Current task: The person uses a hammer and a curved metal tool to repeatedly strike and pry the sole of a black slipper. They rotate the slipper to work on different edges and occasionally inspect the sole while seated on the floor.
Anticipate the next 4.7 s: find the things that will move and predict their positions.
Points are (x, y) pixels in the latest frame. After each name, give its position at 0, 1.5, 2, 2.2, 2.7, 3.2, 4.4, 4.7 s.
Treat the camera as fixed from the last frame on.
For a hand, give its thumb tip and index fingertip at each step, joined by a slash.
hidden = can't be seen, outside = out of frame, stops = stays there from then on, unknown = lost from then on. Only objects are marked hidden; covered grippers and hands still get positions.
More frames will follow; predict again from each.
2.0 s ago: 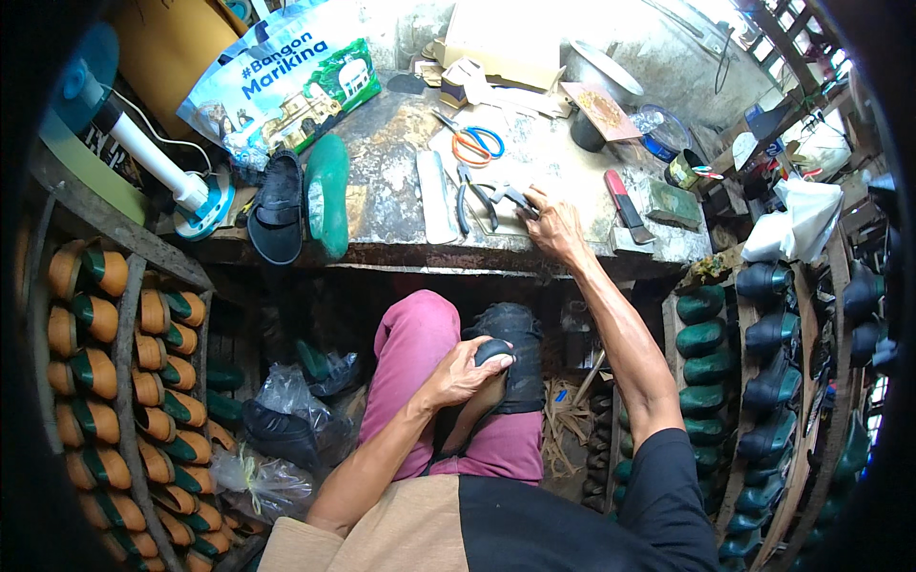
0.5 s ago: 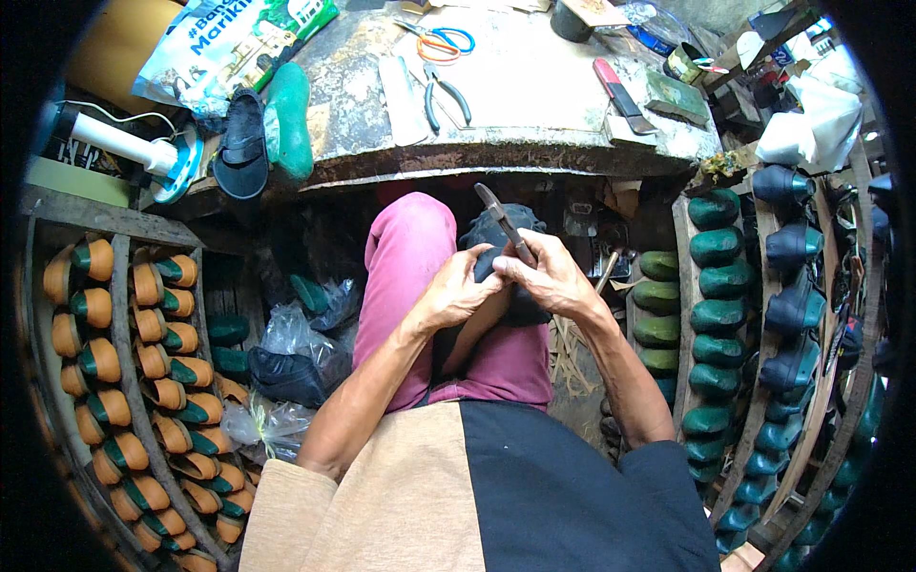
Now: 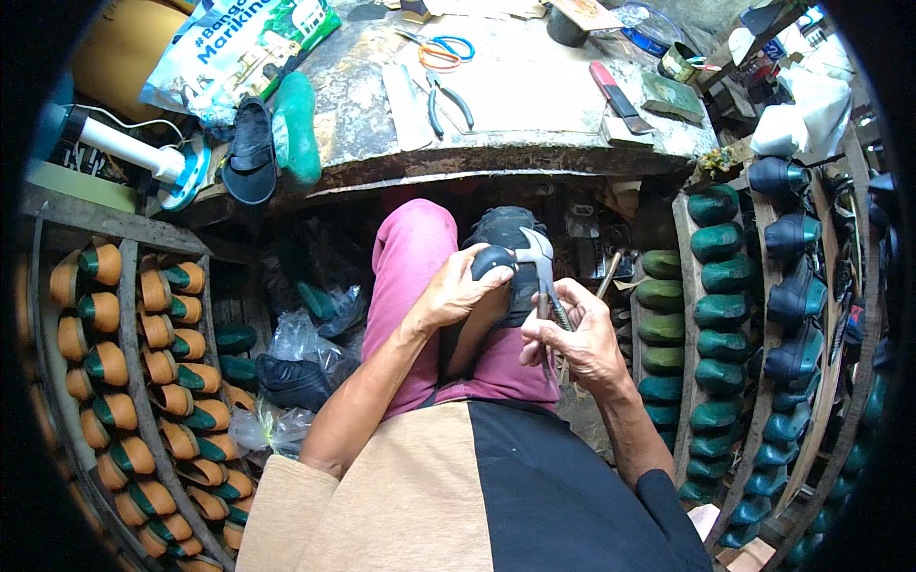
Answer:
black loafer on a green last: (477, 307) (470, 308) (469, 304) (474, 304) (473, 298) (460, 295) (466, 304) (471, 305)
curved metal lasting pliers: (547, 286) (500, 287) (554, 189) (567, 132) (541, 116) stops
left hand: (511, 271)/(508, 259) (503, 288)/(502, 253) (493, 279)/(484, 252) (497, 279)/(486, 249) (497, 274)/(481, 244) (470, 258)/(467, 237) (435, 249)/(461, 250) (451, 248)/(474, 251)
right hand: (525, 322)/(535, 301) (505, 321)/(515, 309) (547, 219)/(558, 216) (560, 149)/(579, 132) (542, 174)/(552, 145) (527, 287)/(520, 281) (485, 289)/(482, 290) (614, 265)/(609, 265)

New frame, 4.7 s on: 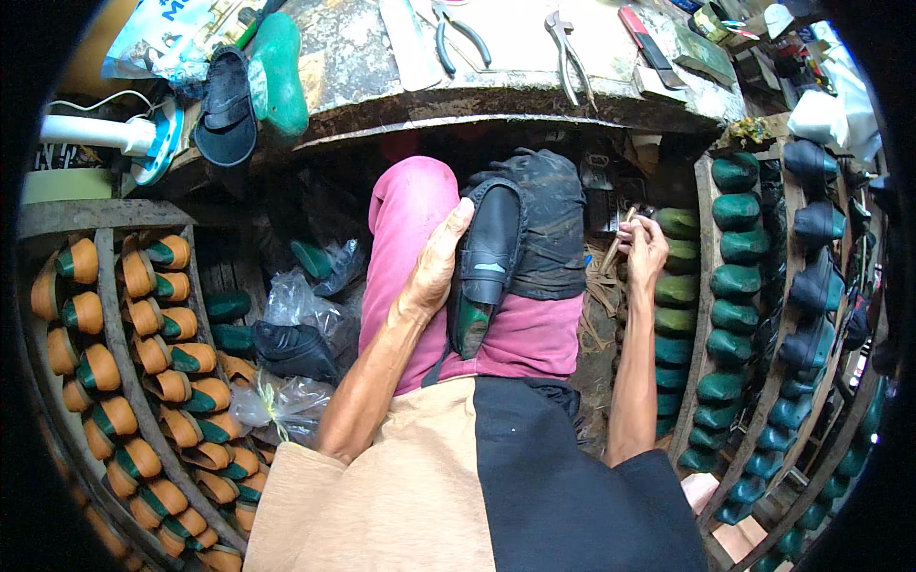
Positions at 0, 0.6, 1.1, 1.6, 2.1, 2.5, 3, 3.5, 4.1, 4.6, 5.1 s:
black loafer on a green last: (485, 266) (464, 262) (482, 299) (454, 270) (465, 277) (470, 278) (462, 274) (477, 266) (483, 269) (492, 269) (488, 261)
wooden-handled hammer: (617, 240) (614, 237) (621, 232) (571, 278) (646, 245) (637, 222) (567, 290) (599, 279) (631, 238) (619, 253) (614, 254)
left hand: (464, 202)/(488, 204) (478, 215)/(478, 209) (532, 283)/(504, 254) (498, 273)/(483, 255) (507, 280)/(491, 259) (509, 283)/(497, 256) (505, 273)/(495, 255) (483, 215)/(491, 233) (478, 219)/(492, 235) (493, 217)/(509, 234) (470, 209)/(497, 213)
right hand: (634, 223)/(628, 222) (602, 224)/(619, 235) (618, 246)/(612, 263) (587, 297)/(613, 297) (650, 271)/(632, 289) (638, 249)/(615, 282) (585, 308)/(599, 309) (598, 286)/(598, 293) (624, 255)/(636, 229) (620, 249)/(639, 237) (517, 213)/(522, 188)

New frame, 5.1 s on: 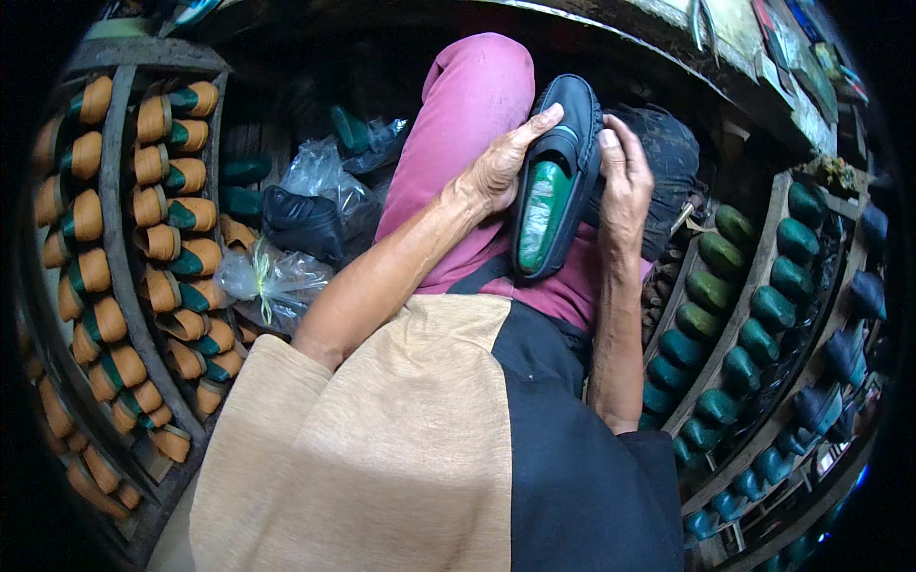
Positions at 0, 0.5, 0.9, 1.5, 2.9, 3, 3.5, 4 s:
black loafer on a green last: (555, 174) (546, 150) (557, 151) (524, 172) (553, 179) (556, 182) (565, 196) (570, 185)
curved metal lasting pliers: (701, 21) (701, 21) hidden hidden (718, 26) (724, 37) (622, 215) (612, 159)
left hand: (556, 110)/(580, 127) (536, 109)/(545, 103) (551, 115)/(542, 94) (520, 99)/(540, 125) (562, 148)/(568, 126) (566, 157)/(572, 126) (564, 188)/(583, 134) (585, 178)/(582, 126)
right hand: (604, 134)/(613, 113) (602, 116)/(563, 100) (627, 126)/(585, 97) (555, 127)/(541, 127) (743, 48)/(730, 66) (755, 80)/(736, 90) (624, 254)/(628, 274) (645, 199)/(673, 207)

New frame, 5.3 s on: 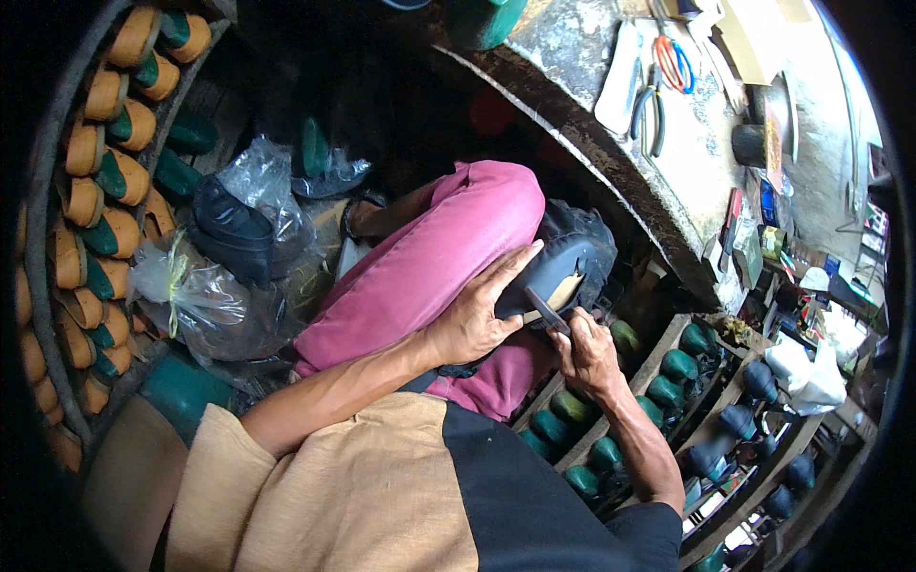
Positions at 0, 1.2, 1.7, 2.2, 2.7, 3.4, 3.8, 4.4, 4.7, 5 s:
black loafer on a green last: (532, 296) (530, 306) (523, 316) (512, 299) (519, 305) (528, 322) (533, 321) stops
curved metal lasting pliers: (550, 313) (544, 317) (601, 329) (702, 171) (682, 121) (710, 167) (681, 141) (707, 167) (698, 157) (718, 182)
left hand: (516, 316)/(537, 242) (525, 326)/(538, 247) (546, 307)/(548, 257) (536, 291)/(531, 244) (540, 298)/(537, 252) (552, 317)/(550, 271) (553, 319)/(553, 273) stops
right hand: (551, 335)/(569, 332) (545, 342)/(564, 348) (584, 363)/(591, 381) (679, 186)/(689, 182) (682, 147)/(692, 146) (692, 181)/(693, 179) (677, 158)/(683, 158) (696, 180)/(701, 178) (690, 174)/(703, 175) (691, 196)/(692, 201)

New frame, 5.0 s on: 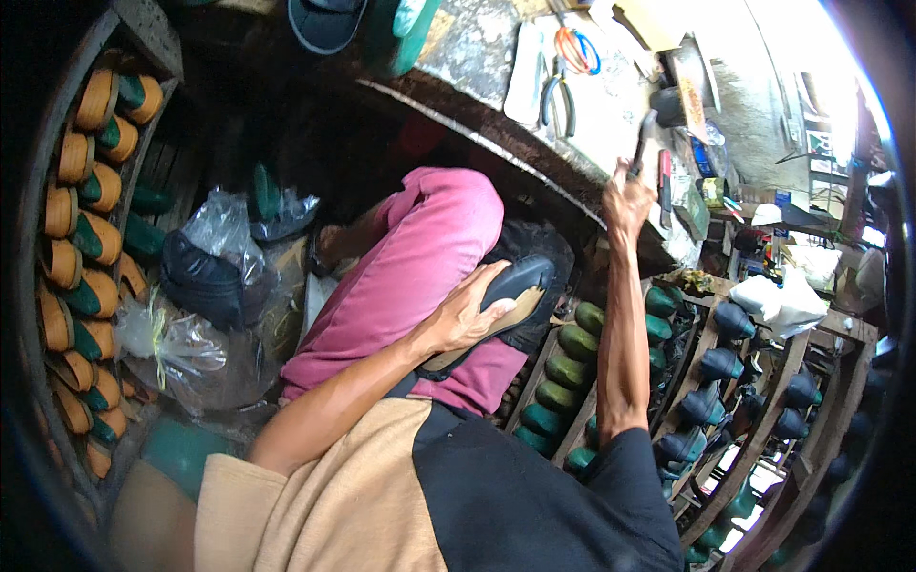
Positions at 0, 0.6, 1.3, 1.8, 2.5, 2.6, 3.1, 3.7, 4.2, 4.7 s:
black loafer on a green last: (497, 310) (495, 311) (482, 317) (480, 312) (464, 288) (450, 287) (446, 299) (472, 255) (474, 262) (473, 264)
curved metal lasting pliers: (641, 147) (555, 281) (534, 314) (505, 306) (513, 318) (510, 310) (519, 312) (473, 319) (451, 287) (451, 299)
left hand: (512, 304)/(505, 263) (507, 311)/(509, 265) (507, 302)/(501, 259) (500, 303)/(498, 262) (472, 287)/(484, 224) (437, 281)/(460, 205) (388, 286)/(424, 250) (446, 222)/(428, 206) (441, 247)/(433, 207) (414, 255)/(429, 217)
right hand: (618, 166)/(621, 171) (522, 294)/(519, 301) (521, 337)/(516, 344) (507, 327)/(513, 324) (503, 316)/(490, 317) (500, 311)/(487, 314) (504, 314)/(493, 317) (453, 341)/(447, 360) (432, 316)/(412, 315) (436, 324)/(441, 350)

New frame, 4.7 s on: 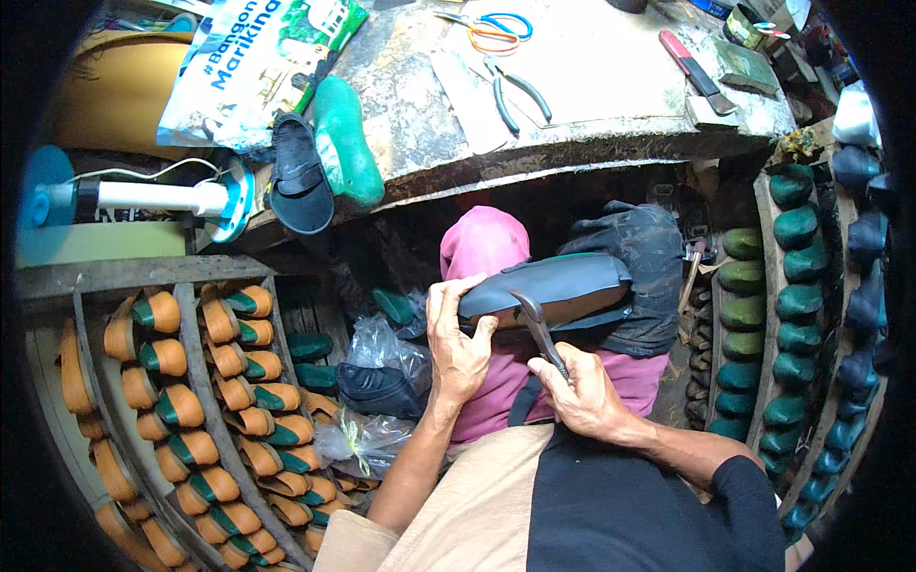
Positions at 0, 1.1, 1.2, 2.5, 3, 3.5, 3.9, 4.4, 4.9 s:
black loafer on a green last: (544, 293) (547, 289) (549, 289) (561, 277) (550, 275) (540, 273) (560, 275) stops
curved metal lasting pliers: (541, 333) (540, 327) (542, 326) (585, 53) (573, 230) (557, 233) (579, 291) (602, 292) (590, 265)
left hand: (491, 314)/(480, 280) (523, 298)/(490, 269) (529, 297)/(490, 273) (542, 280)/(502, 260) (544, 284)/(506, 256) (542, 286)/(506, 254) (545, 285)/(505, 254) (541, 291)/(505, 256) (530, 294)/(502, 258)
right hand: (533, 362)/(551, 380) (540, 353)/(547, 356) (543, 356)/(550, 358) (588, 86)/(593, 83) (555, 263)/(562, 276) (544, 265)/(554, 271) (563, 312)/(570, 329) (566, 317)/(568, 326) (577, 279)/(587, 302)

